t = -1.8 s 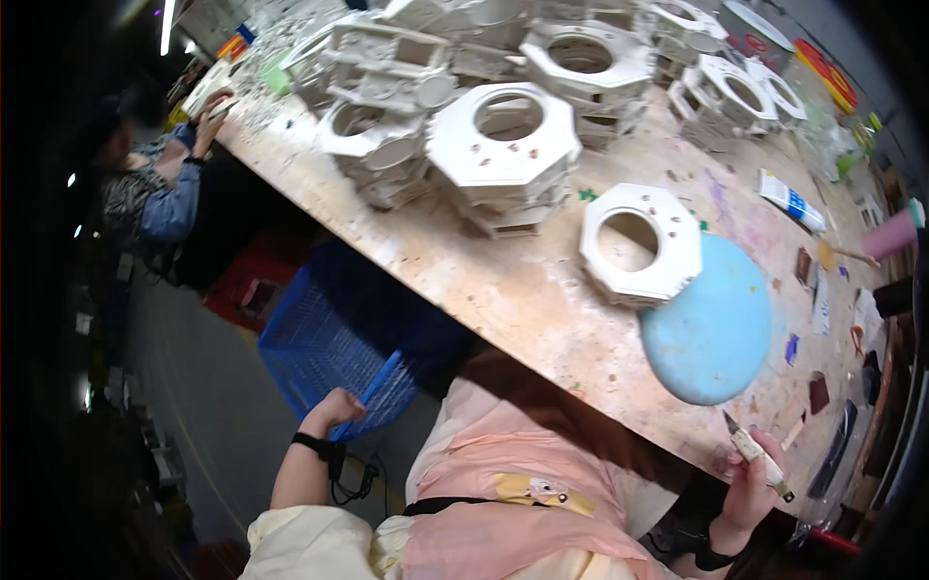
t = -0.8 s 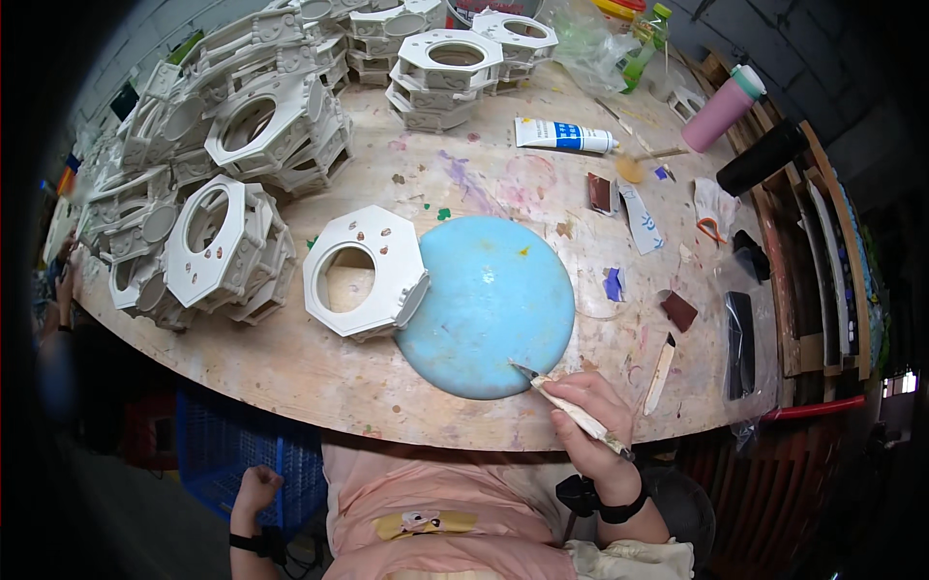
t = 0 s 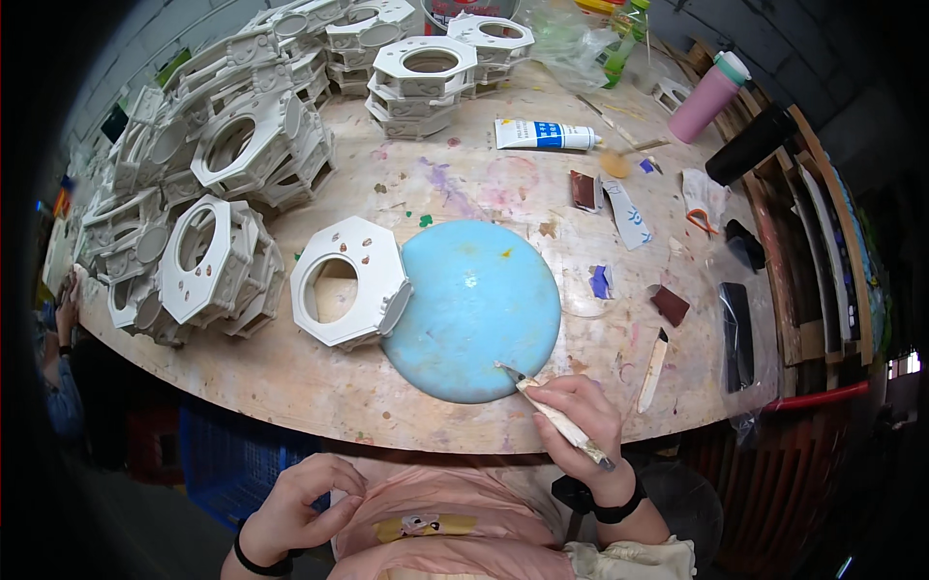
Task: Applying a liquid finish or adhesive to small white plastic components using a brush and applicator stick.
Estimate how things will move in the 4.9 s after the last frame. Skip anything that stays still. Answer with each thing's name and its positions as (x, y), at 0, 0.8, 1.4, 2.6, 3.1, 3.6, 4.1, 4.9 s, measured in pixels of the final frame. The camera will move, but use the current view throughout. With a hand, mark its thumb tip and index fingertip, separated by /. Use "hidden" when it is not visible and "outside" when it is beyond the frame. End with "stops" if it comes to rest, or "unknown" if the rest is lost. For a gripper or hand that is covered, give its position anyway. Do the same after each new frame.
craft knife with tape-wrapped handle: (560, 422) (587, 284) (578, 280) (578, 282) (577, 280) (579, 281) (583, 405) (570, 417)
left hand: (360, 501)/(359, 494) (443, 429)/(431, 388) (448, 429)/(435, 388) unknown
right hand: (539, 414)/(534, 387) (552, 279)/(551, 267) (546, 276)/(544, 265) (548, 278)/(547, 265) (546, 277)/(544, 265) (546, 279)/(544, 268) (554, 399)/(553, 376) (541, 407)/(541, 387)

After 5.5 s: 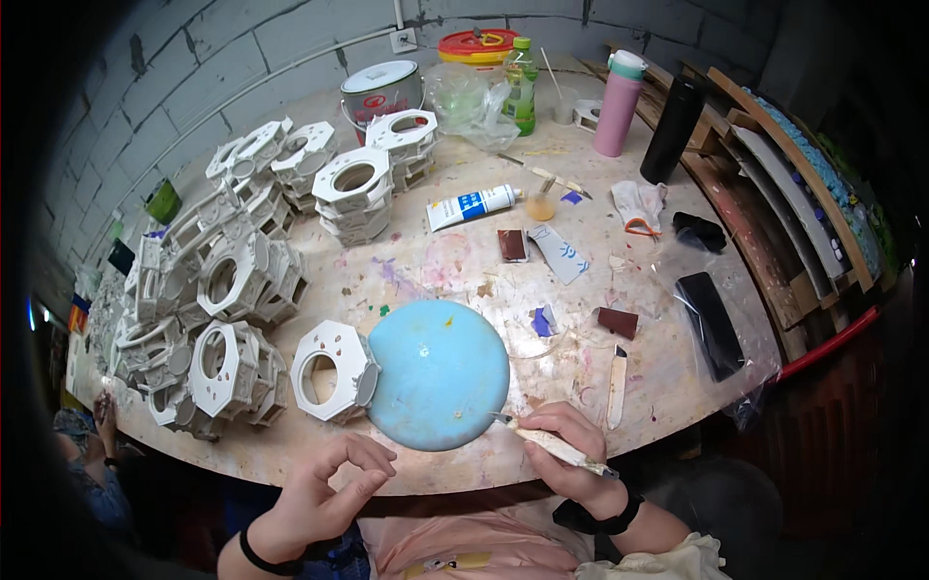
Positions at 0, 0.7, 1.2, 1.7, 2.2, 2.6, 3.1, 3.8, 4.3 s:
craft knife with tape-wrapped handle: (557, 447) (580, 450) (585, 448) (585, 445) (595, 439) (619, 457) (435, 557) (521, 420) (604, 487)
clear plastic cup of amber liquid: (541, 203) (541, 203) (541, 203) (541, 205) (514, 206) (415, 404) (440, 442) (439, 472) (414, 494)
pair of wooden sticks: (546, 188) (546, 188) (546, 188) (560, 185) (525, 192) (377, 469) (382, 546) (414, 479) (420, 465)
left hand: (384, 476)/(379, 477) (502, 203)/(490, 214) (511, 176)/(508, 201) (522, 178)/(515, 196) (479, 177)/(473, 204) (379, 390)/(385, 419) (416, 443)/(412, 465) (417, 463)/(415, 483) (389, 486)/(384, 509)
right hand: (527, 444)/(526, 427) (552, 446)/(555, 423) (562, 444)/(565, 421) (561, 442)/(564, 420) (557, 431)/(567, 414) (609, 439)/(599, 424) (403, 535)/(391, 509) (459, 421)/(452, 387) (697, 439)/(617, 462)

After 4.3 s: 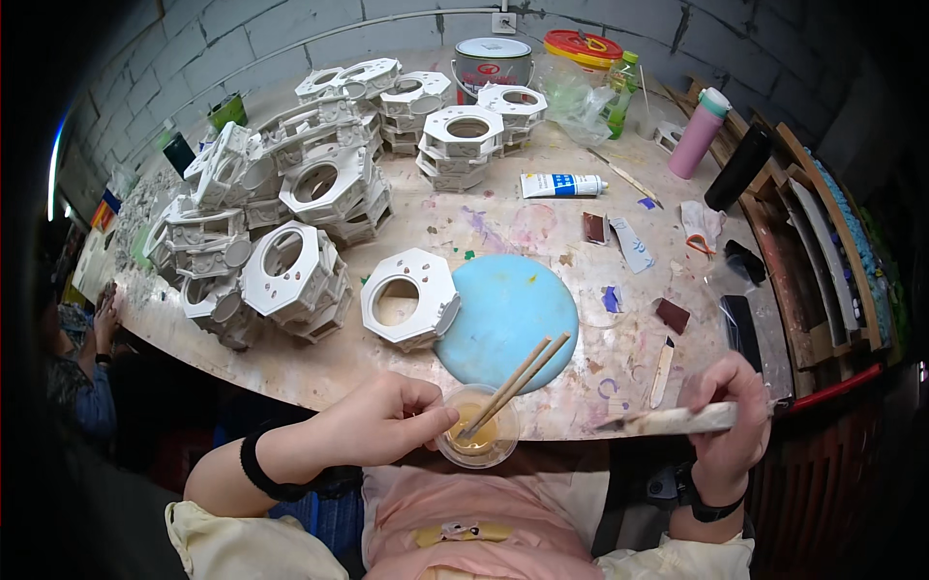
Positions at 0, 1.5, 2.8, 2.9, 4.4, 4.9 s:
craft knife with tape-wrapped handle: (679, 420) (515, 419) (586, 346) (584, 347) (631, 390) (629, 396)
clear plastic cup of amber liquid: (476, 428) (480, 438) (435, 417) (435, 416) (625, 201) (622, 193)
pair of wooden sticks: (512, 387) (513, 384) (455, 365) (456, 365) (630, 152) (626, 155)
left hand: (457, 414)/(438, 442) (461, 429)/(431, 444) (414, 404)/(395, 432) (414, 404)/(395, 432) (596, 168)/(590, 185) (606, 170)/(603, 185)
right hand: (758, 376)/(687, 403) (509, 432)/(508, 414) (596, 338)/(591, 335) (596, 337)/(591, 334) (640, 390)/(636, 383) (641, 398)/(637, 391)

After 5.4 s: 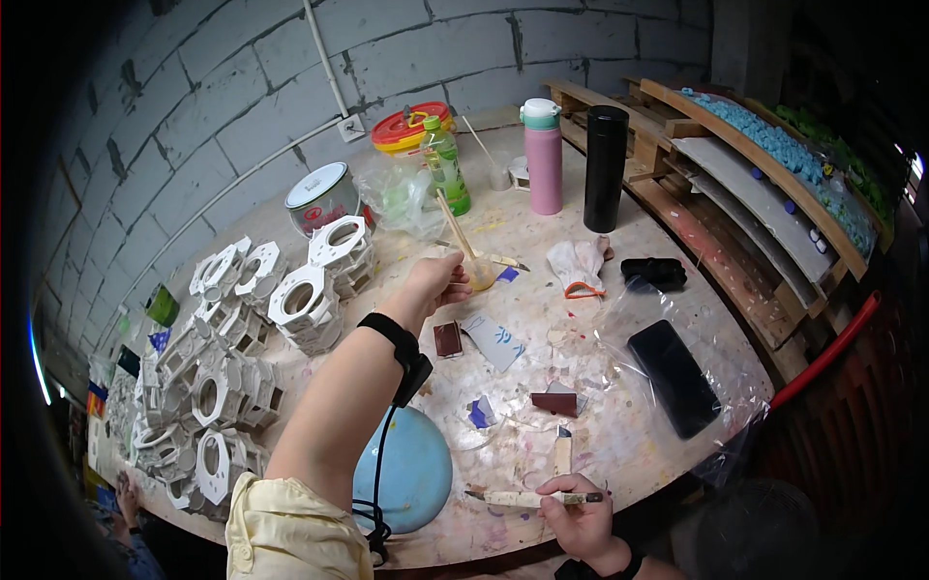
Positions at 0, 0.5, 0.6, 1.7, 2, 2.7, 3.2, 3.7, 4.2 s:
craft knife with tape-wrapped handle: (531, 499) (534, 501) (535, 500) (536, 496) (535, 497) (473, 511) (457, 512) (471, 519) (473, 518)
left hand: (459, 251)/(461, 271) (462, 258)/(461, 275) (462, 258)/(463, 274) (464, 245)/(460, 263) (458, 245)/(453, 267) (276, 420)/(282, 469) outside (406, 549)/(394, 543) (407, 549)/(398, 545)
right hand: (545, 499)/(542, 491) (546, 500)/(543, 492) (546, 500)/(544, 493) (548, 496)/(546, 490) (546, 496)/(542, 484) (482, 516)/(471, 500) (451, 516)/(440, 499) (452, 517)/(445, 504) (450, 515)/(447, 506)

